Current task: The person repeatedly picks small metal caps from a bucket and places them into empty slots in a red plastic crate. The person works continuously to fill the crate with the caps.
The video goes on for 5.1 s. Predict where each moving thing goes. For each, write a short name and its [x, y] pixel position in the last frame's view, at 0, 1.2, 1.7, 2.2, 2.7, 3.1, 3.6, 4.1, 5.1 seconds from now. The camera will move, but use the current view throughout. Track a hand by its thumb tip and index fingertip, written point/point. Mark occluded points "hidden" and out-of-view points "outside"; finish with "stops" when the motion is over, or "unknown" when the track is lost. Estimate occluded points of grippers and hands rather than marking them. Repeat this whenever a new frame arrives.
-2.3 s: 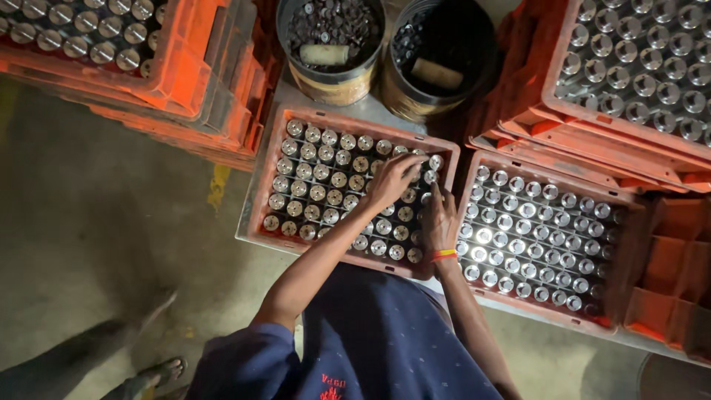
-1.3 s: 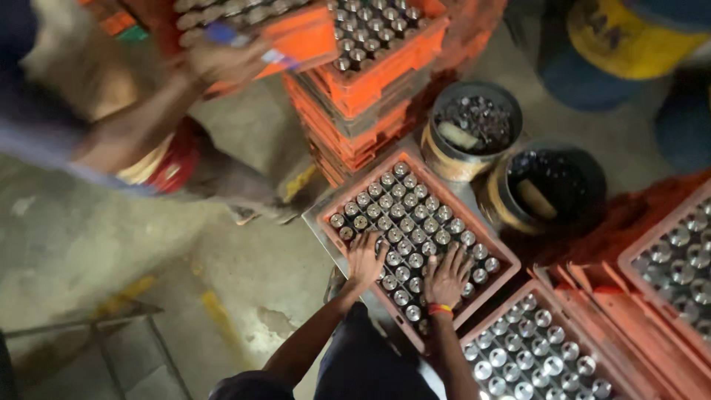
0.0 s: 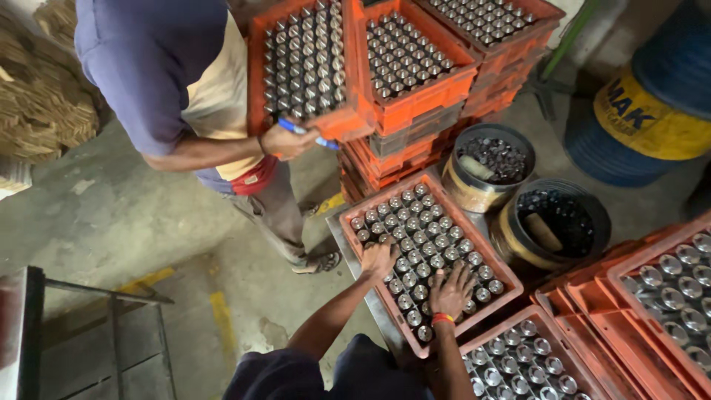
right hand: [438, 262]/[464, 251] [454, 283]/[485, 264] [461, 282]/[490, 264] [461, 285]/[487, 268] [457, 287]/[486, 270] [456, 292]/[483, 275] [456, 293]/[482, 277] [456, 292]/[481, 276] [449, 300]/[473, 285]

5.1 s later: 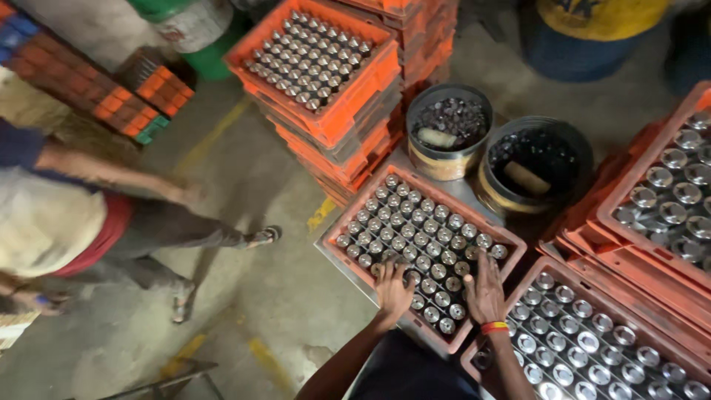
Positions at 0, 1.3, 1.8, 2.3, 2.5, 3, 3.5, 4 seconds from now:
handful of small dark metal caps: hidden hidden [492, 126] [481, 127] [481, 131] [406, 260] [403, 283] [372, 268]
left hand: [413, 274]/[407, 262] [364, 241]/[365, 235] [358, 232]/[362, 230] [338, 240]/[346, 238] [346, 243]/[354, 242] [408, 241]/[432, 245] [394, 267]/[406, 265] [366, 250]/[385, 246]
right hand: [465, 273]/[483, 248] [457, 126]/[468, 122] [505, 101]/[494, 104] [493, 108]/[484, 108] [496, 111]/[484, 114] [385, 247]/[391, 245] [400, 249]/[402, 249] [439, 261]/[437, 252]

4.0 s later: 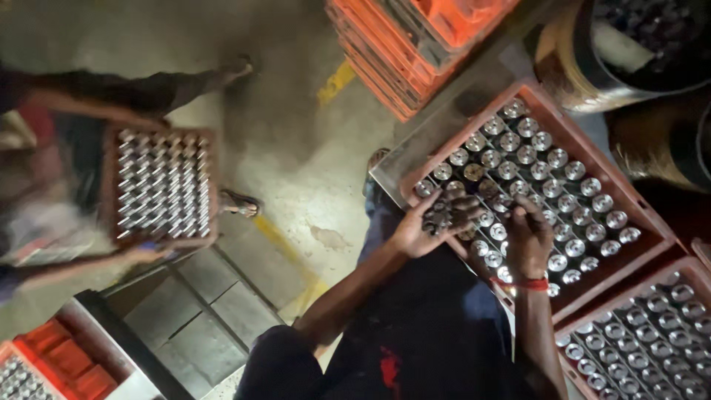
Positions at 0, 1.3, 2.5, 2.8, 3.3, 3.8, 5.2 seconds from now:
handful of small dark metal caps: [442, 214] [418, 268] [397, 302] [417, 298] [427, 280] [381, 195] [431, 218]
left hand: [437, 190]/[464, 190] [408, 247]/[429, 241] [388, 283]/[407, 281] [408, 274]/[428, 275] [419, 255]/[442, 253] [373, 169]/[397, 169] [429, 188]/[454, 187]
right hand: [517, 211]/[518, 199] [504, 254]/[502, 243] [527, 253]/[531, 248] [515, 263]/[520, 256] [502, 251]/[507, 243] [416, 200]/[418, 196] [485, 245]/[490, 236]

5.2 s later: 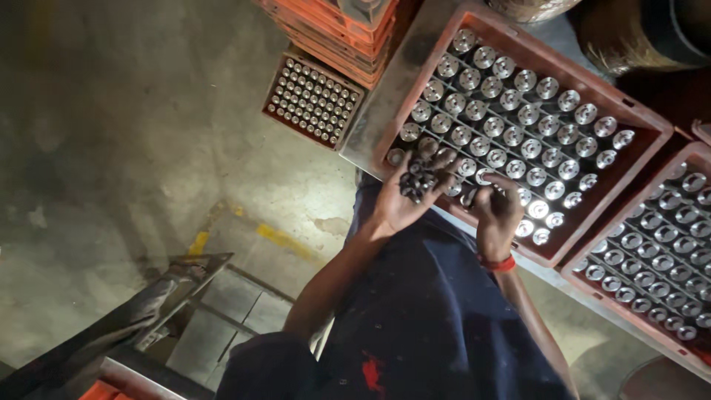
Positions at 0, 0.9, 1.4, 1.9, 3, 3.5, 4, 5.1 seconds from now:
handful of small dark metal caps: [418, 180] [399, 164] [454, 176] [446, 185] [424, 181] [414, 175] [432, 182] [414, 179]
left hand: [407, 151]/[432, 142] [384, 137]/[411, 122] [448, 150]/[481, 146] [442, 157]/[469, 161] [416, 152]/[449, 144] [406, 146]/[438, 135] [428, 154]/[464, 154] [406, 150]/[443, 142]
right hand: [482, 190]/[484, 179] [445, 169]/[450, 159] [463, 191]/[473, 178] [469, 193]/[476, 183] [448, 188]/[450, 172] [460, 194]/[462, 186] [481, 187]/[488, 177] [490, 198]/[495, 189]

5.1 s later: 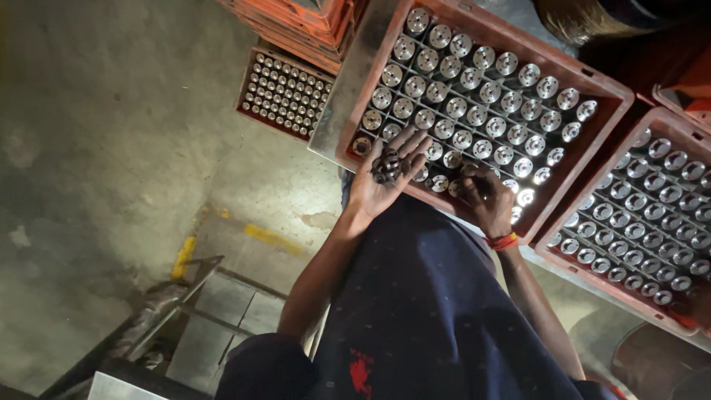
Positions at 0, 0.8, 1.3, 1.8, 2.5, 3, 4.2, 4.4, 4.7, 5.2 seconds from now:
handful of small dark metal caps: [387, 167] [379, 169] [385, 159] [392, 162] [357, 187] [368, 171] [381, 177] [379, 181] [376, 188] [383, 246]
left hand: [377, 138]/[413, 127] [367, 141]/[401, 129] [372, 130]/[408, 116] [379, 134]/[412, 123] [344, 161]/[366, 145] [356, 145]/[379, 131] [368, 151]/[396, 139] [365, 153]/[393, 140] [362, 164]/[384, 146] [359, 229]/[371, 207]
right hand: [466, 180]/[470, 171] [430, 185]/[439, 152] [447, 186]/[427, 166] [449, 195]/[432, 180] [435, 181]/[438, 175] [434, 178]/[437, 171] [465, 197]/[462, 187] [454, 205]/[450, 194] [465, 187]/[462, 172] [466, 190]/[455, 182]

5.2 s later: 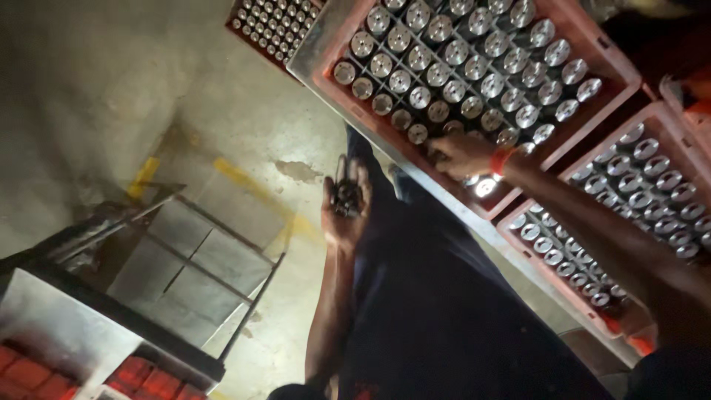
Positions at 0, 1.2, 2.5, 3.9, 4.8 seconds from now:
handful of small dark metal caps: [347, 199] [362, 157] [384, 127] [428, 160] [444, 172]
left hand: [326, 177]/[343, 156] [340, 133]/[369, 113] [377, 106]/[393, 114] [440, 148]/[449, 149] [455, 162]/[470, 154]
right hand: [444, 161]/[436, 151] [425, 136]/[425, 130] [432, 163]/[434, 156] [459, 162]/[464, 152] [471, 172]/[474, 160]

